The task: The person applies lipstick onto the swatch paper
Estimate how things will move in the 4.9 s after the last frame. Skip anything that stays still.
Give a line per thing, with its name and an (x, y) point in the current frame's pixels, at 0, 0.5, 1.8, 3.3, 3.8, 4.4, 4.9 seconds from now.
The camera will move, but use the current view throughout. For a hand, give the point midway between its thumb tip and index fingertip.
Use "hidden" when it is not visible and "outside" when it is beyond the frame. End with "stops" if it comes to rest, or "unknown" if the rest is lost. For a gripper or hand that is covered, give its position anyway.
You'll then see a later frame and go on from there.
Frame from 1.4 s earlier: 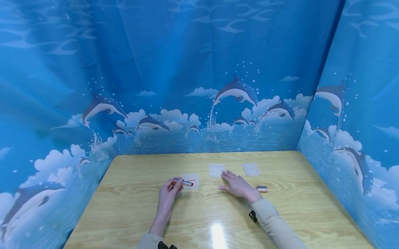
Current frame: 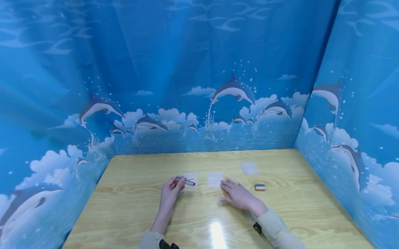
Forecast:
red lipstick tube: (186, 181) (187, 182) (200, 179) (217, 185) (216, 187) (214, 187) (210, 187)
white square swatch paper: (216, 180) (215, 185) (217, 190) (216, 194) stops
left hand: (183, 177) (184, 178) (198, 175) (219, 185) (220, 187) (218, 188) (215, 189)
right hand: (219, 192) (219, 196) (222, 207) unknown

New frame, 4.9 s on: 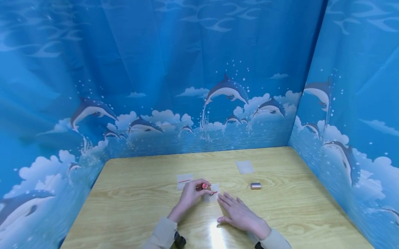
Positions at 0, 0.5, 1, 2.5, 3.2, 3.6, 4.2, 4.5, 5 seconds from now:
red lipstick tube: (206, 187) (202, 187) (199, 187) (187, 184) (185, 187) stops
white square swatch paper: (213, 193) (213, 193) (213, 193) hidden (210, 188) (210, 185) (210, 178) stops
left hand: (211, 189) (207, 190) (204, 190) (184, 181) stops

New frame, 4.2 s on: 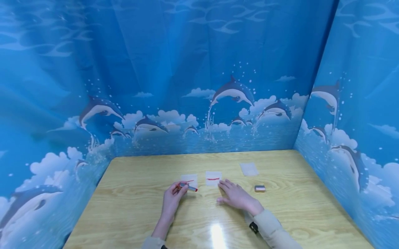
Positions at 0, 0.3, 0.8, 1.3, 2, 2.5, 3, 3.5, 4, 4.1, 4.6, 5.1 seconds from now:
white square swatch paper: (249, 169) (249, 169) (249, 169) (249, 169) (249, 169) (249, 169) (244, 170) (239, 175) (236, 179) (235, 180) (233, 184) (231, 189)

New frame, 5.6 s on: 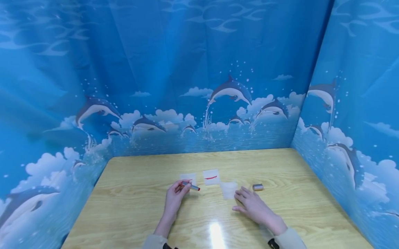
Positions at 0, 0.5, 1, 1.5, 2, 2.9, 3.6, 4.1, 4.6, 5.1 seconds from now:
red lipstick tube: (191, 186) (192, 186) (194, 186) (200, 185) (208, 186) (212, 188) (212, 189) (210, 189) (206, 190) (202, 189)
white square swatch paper: (229, 191) (222, 194) (215, 196) (215, 196) (212, 197) stops
left hand: (189, 183) (190, 182) (191, 182) (198, 183) (208, 183) (215, 186) (216, 190) (214, 191) (210, 192) (207, 192)
right hand: (234, 202) (226, 206) (219, 207) (222, 209) (218, 211) stops

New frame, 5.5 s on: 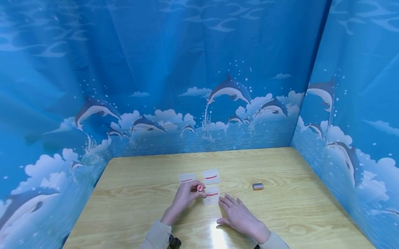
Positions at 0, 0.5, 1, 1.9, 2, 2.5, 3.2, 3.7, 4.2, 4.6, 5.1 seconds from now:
red lipstick tube: (200, 190) (196, 189) (192, 188) (192, 188) (191, 188) (191, 184) (201, 182) (206, 183) (209, 183) (210, 186) (211, 187)
left hand: (205, 192) (197, 186) (190, 184) (188, 184) (188, 183) (187, 180) (197, 180) (201, 181) (206, 185) (209, 189) (212, 192)

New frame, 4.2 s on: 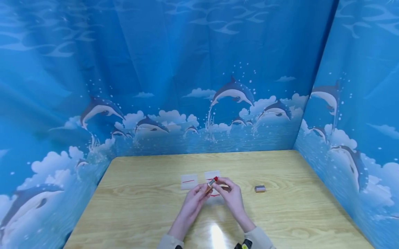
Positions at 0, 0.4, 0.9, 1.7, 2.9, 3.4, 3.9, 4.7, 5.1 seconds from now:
left hand: (208, 186) (212, 190) (215, 193) (216, 194) (217, 191) stops
right hand: (213, 182) (212, 182) (212, 184) (214, 183) (213, 183) (213, 183) (214, 183) (215, 183) (229, 176)

